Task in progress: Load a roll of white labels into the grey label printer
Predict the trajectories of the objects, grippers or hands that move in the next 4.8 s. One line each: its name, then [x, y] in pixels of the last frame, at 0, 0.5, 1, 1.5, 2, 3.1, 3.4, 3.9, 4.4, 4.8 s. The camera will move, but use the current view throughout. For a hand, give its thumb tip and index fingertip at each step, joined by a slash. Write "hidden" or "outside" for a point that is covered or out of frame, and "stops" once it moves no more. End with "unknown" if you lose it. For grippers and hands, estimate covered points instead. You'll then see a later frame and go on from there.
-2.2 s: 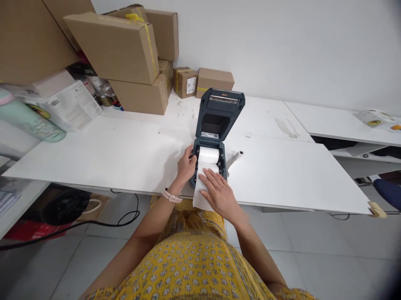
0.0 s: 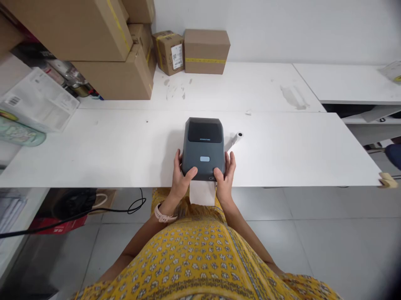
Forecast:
grey label printer: [204, 150] [204, 150] [204, 151] [203, 148] [204, 150] [204, 134] stops
large white label roll: [203, 145] [203, 145] [203, 145] [203, 145] [203, 145] [203, 145] [202, 144] [219, 140] [263, 146] [261, 146]
left hand: [195, 166]/[180, 148] [196, 188]/[192, 182] [202, 196]/[198, 200] [174, 176]/[174, 166] [194, 177]/[181, 156] [188, 148]/[185, 138] [187, 148]/[186, 144] stops
right hand: [215, 168]/[231, 153] [216, 168]/[232, 151] [217, 168]/[224, 152] [204, 165]/[203, 161] [217, 171]/[218, 155] [220, 72]/[221, 53] [201, 147]/[196, 133] [222, 157]/[211, 120] [263, 153]/[263, 131] [248, 138]/[241, 129]

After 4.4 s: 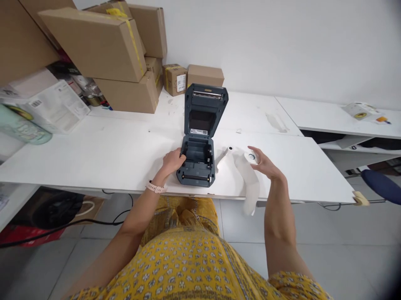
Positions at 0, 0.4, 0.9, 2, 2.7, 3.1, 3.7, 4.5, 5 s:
grey label printer: [199, 143] [198, 143] [199, 144] [198, 142] [197, 142] [197, 142] [199, 142] [197, 153] [198, 157]
thin white label roll: [227, 152] [227, 152] [239, 146] [193, 159] [192, 159] [193, 160] [196, 159] stops
left hand: [182, 156]/[183, 154] [182, 156]/[183, 154] [182, 156]/[184, 153] [186, 154]/[184, 147] [186, 156]/[183, 148] [195, 170]/[201, 168] [197, 174]/[203, 168] [179, 192]/[185, 183] [191, 169]/[184, 156]
right hand: [249, 165]/[249, 147] [237, 152]/[231, 144] [232, 150]/[229, 145] [190, 169]/[190, 164] [188, 173]/[189, 151] [189, 172]/[189, 149] [204, 154]/[203, 144] [231, 142]/[215, 130] [208, 168]/[218, 153]

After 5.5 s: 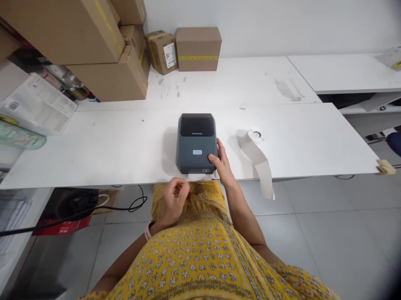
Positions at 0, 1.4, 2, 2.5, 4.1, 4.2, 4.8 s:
grey label printer: [197, 144] [196, 138] [197, 128] [196, 126] stops
large white label roll: [255, 138] [255, 138] [255, 138] [255, 138] [237, 128] [203, 136] [194, 138]
thin white label roll: [194, 147] [194, 147] [194, 147] [198, 145] hidden hidden [234, 133]
left hand: [189, 180]/[187, 181] [164, 146]/[179, 139] [187, 142]/[180, 130] [180, 143]/[183, 133] [182, 142]/[181, 131] stops
right hand: [210, 153]/[217, 137] [223, 159]/[224, 134] [207, 107]/[204, 92] [197, 150]/[190, 145] [230, 145]/[224, 129] [208, 150]/[200, 129] [196, 147]/[192, 129]

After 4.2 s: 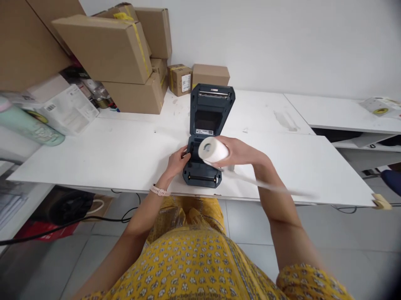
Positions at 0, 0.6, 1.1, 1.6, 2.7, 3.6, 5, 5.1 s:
grey label printer: [203, 142] [204, 141] [204, 142] [205, 142] [206, 153] [205, 156] stops
large white label roll: [213, 151] [203, 152] [202, 152] [202, 153] hidden hidden hidden hidden
left hand: [189, 154]/[190, 145] [189, 154]/[189, 145] [189, 154]/[190, 145] [189, 153]/[190, 146] [176, 185]/[178, 171] [189, 172]/[186, 162] [186, 173]/[184, 160] [184, 174]/[183, 159]
right hand: [215, 164]/[210, 145] [202, 161]/[199, 144] [194, 187]/[194, 171] [193, 190]/[190, 171] [226, 147]/[214, 142] [213, 171]/[228, 158] [215, 177]/[216, 162] [220, 178]/[224, 162]

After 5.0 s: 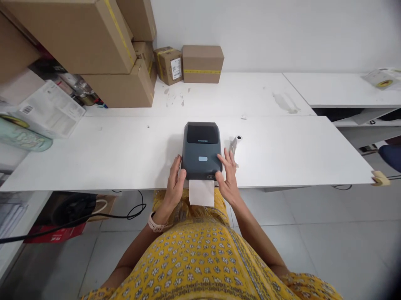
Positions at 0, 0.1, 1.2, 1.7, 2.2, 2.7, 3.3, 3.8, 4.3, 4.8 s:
grey label printer: [202, 151] [203, 149] [202, 133] stops
large white label roll: hidden hidden [201, 145] [198, 145] [269, 145] [250, 150] stops
thin white label roll: [237, 141] [237, 141] [237, 141] [237, 141] [237, 141] [237, 141] [238, 131] [197, 150] [198, 152] [199, 153]
left hand: [184, 168]/[181, 154] [182, 169]/[180, 154] [187, 150]/[185, 139] [186, 150]/[187, 142] [185, 150]/[187, 140] [185, 150]/[188, 140] [186, 150]/[188, 139] [187, 150]/[187, 139] [189, 148]/[182, 137] [192, 151]/[196, 149]
right hand: [215, 169]/[215, 154] [220, 170]/[223, 152] [219, 87]/[230, 55] [198, 154]/[188, 128] [265, 154]/[266, 130] [263, 134]/[257, 125] [237, 134]/[228, 132] [197, 154]/[192, 148] [199, 153]/[193, 149] [201, 157]/[197, 157]

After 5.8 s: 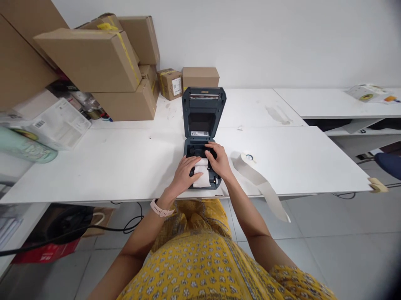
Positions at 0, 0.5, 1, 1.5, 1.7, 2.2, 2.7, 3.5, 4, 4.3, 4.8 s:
grey label printer: [201, 143] [202, 144] [202, 144] [202, 144] [202, 144] [201, 144] [201, 145] [200, 146] [201, 162] stops
left hand: [201, 172]/[203, 159] [202, 173]/[203, 157] [202, 175]/[202, 163] [203, 174]/[203, 162] [201, 174]/[206, 170] [201, 178]/[207, 172] [201, 183]/[207, 173] [207, 217]/[213, 199] [176, 171]/[169, 155] [197, 170]/[186, 155] [188, 193]/[191, 196]
right hand: [206, 151]/[204, 147] [210, 150]/[211, 141] [210, 150]/[210, 144] [210, 150]/[209, 145] [210, 150]/[209, 145] [209, 150]/[209, 145] [208, 151]/[209, 145] [228, 105]/[229, 91] [215, 163]/[215, 158] [211, 168]/[220, 153] [212, 168]/[219, 153]

